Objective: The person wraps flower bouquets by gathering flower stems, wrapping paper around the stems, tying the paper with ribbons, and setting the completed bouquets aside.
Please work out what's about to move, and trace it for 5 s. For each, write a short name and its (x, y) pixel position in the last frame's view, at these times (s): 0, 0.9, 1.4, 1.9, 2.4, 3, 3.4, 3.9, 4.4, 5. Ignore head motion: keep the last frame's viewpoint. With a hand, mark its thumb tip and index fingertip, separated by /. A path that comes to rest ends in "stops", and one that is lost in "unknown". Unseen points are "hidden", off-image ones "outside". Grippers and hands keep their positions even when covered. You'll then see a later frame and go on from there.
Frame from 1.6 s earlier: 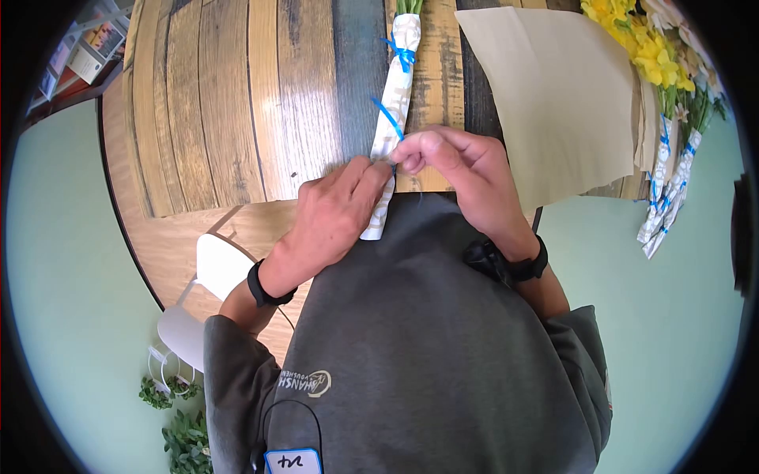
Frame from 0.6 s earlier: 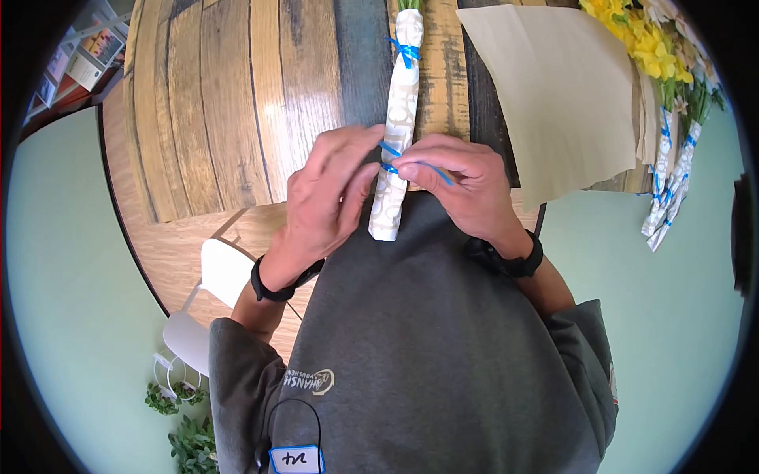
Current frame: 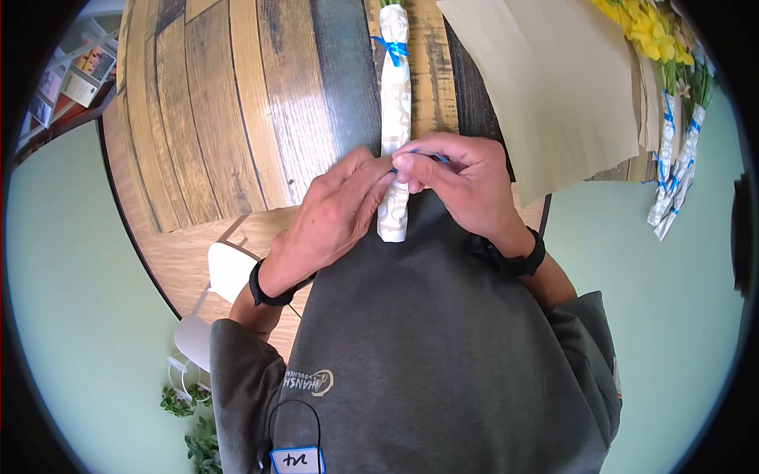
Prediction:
blue flower bouquet wrapped in white patterned paper: (396, 88) (403, 88) (400, 89) (396, 90) (402, 89) (406, 91) (420, 91) (418, 90) (417, 94) (414, 97)
thin blue ribbon: (396, 167) (400, 162) (406, 175) (403, 170) (402, 175) (409, 179) (426, 180) (423, 165) (420, 165) (411, 173)
left hand: (387, 184)/(397, 166) (390, 173)/(388, 181) (392, 174)/(393, 180) (391, 172)/(394, 177) (363, 173)/(363, 178) (357, 184)/(359, 186) (414, 184)/(427, 179) (408, 166)/(426, 166) (405, 170)/(421, 165) (387, 173)/(402, 171)
right hand: (403, 162)/(396, 159) (408, 175)/(402, 155) (401, 195)/(419, 174) (415, 186)/(415, 170) (441, 188)/(448, 189) (459, 184)/(452, 183) (444, 171)/(435, 170) (440, 175)/(431, 155) (427, 171)/(420, 160) (420, 174)/(419, 164)

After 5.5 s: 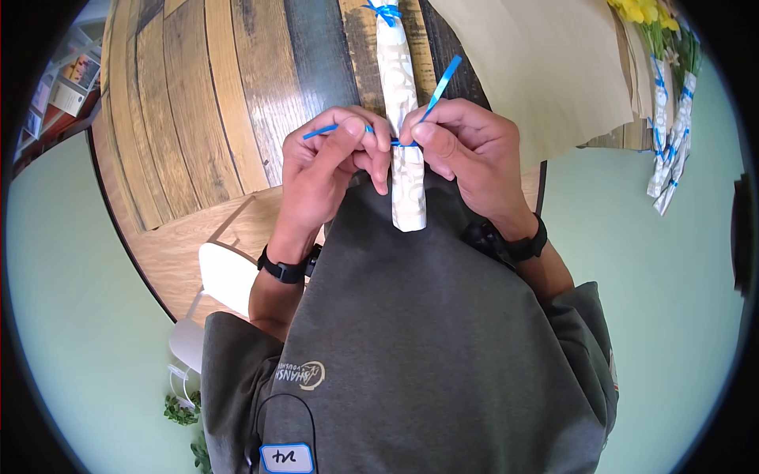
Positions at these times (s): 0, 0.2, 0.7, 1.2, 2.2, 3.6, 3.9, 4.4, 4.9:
thin blue ribbon: (401, 142) (402, 140) (388, 131) (399, 138) (404, 133) (397, 145) (397, 146) (398, 143) (401, 139)
left hand: (346, 115)/(372, 141) (351, 117)/(372, 135) (369, 138)/(373, 136) (380, 145)/(397, 114) (391, 153)/(393, 140) (385, 151)/(390, 136) (383, 145)/(385, 137) (387, 138)/(390, 145) (384, 139)/(386, 147)
right hand: (423, 129)/(414, 130) (423, 128)/(417, 129) (400, 138)/(398, 129) (402, 147)/(399, 134) (409, 139)/(401, 134) (409, 149)/(413, 137) (412, 144)/(414, 137) (409, 151)/(416, 141) (401, 155)/(414, 152)

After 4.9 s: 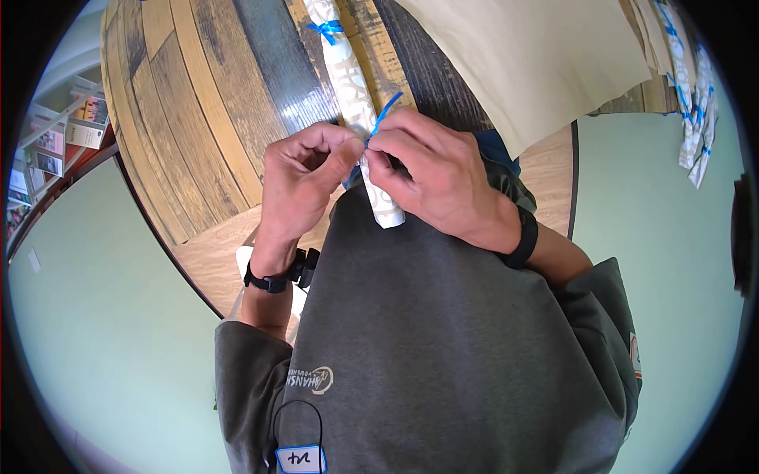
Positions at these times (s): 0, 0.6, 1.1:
blue flower bouquet wrapped in white patterned paper: (342, 65) (342, 66) outside
thin blue ribbon: (370, 140) (366, 144) (356, 148)
left hand: (354, 142)/(359, 150) (331, 139)/(332, 139) (336, 4)/(325, 4)
right hand: (372, 156)/(383, 152) (385, 159)/(397, 156) (362, 166)/(388, 137)

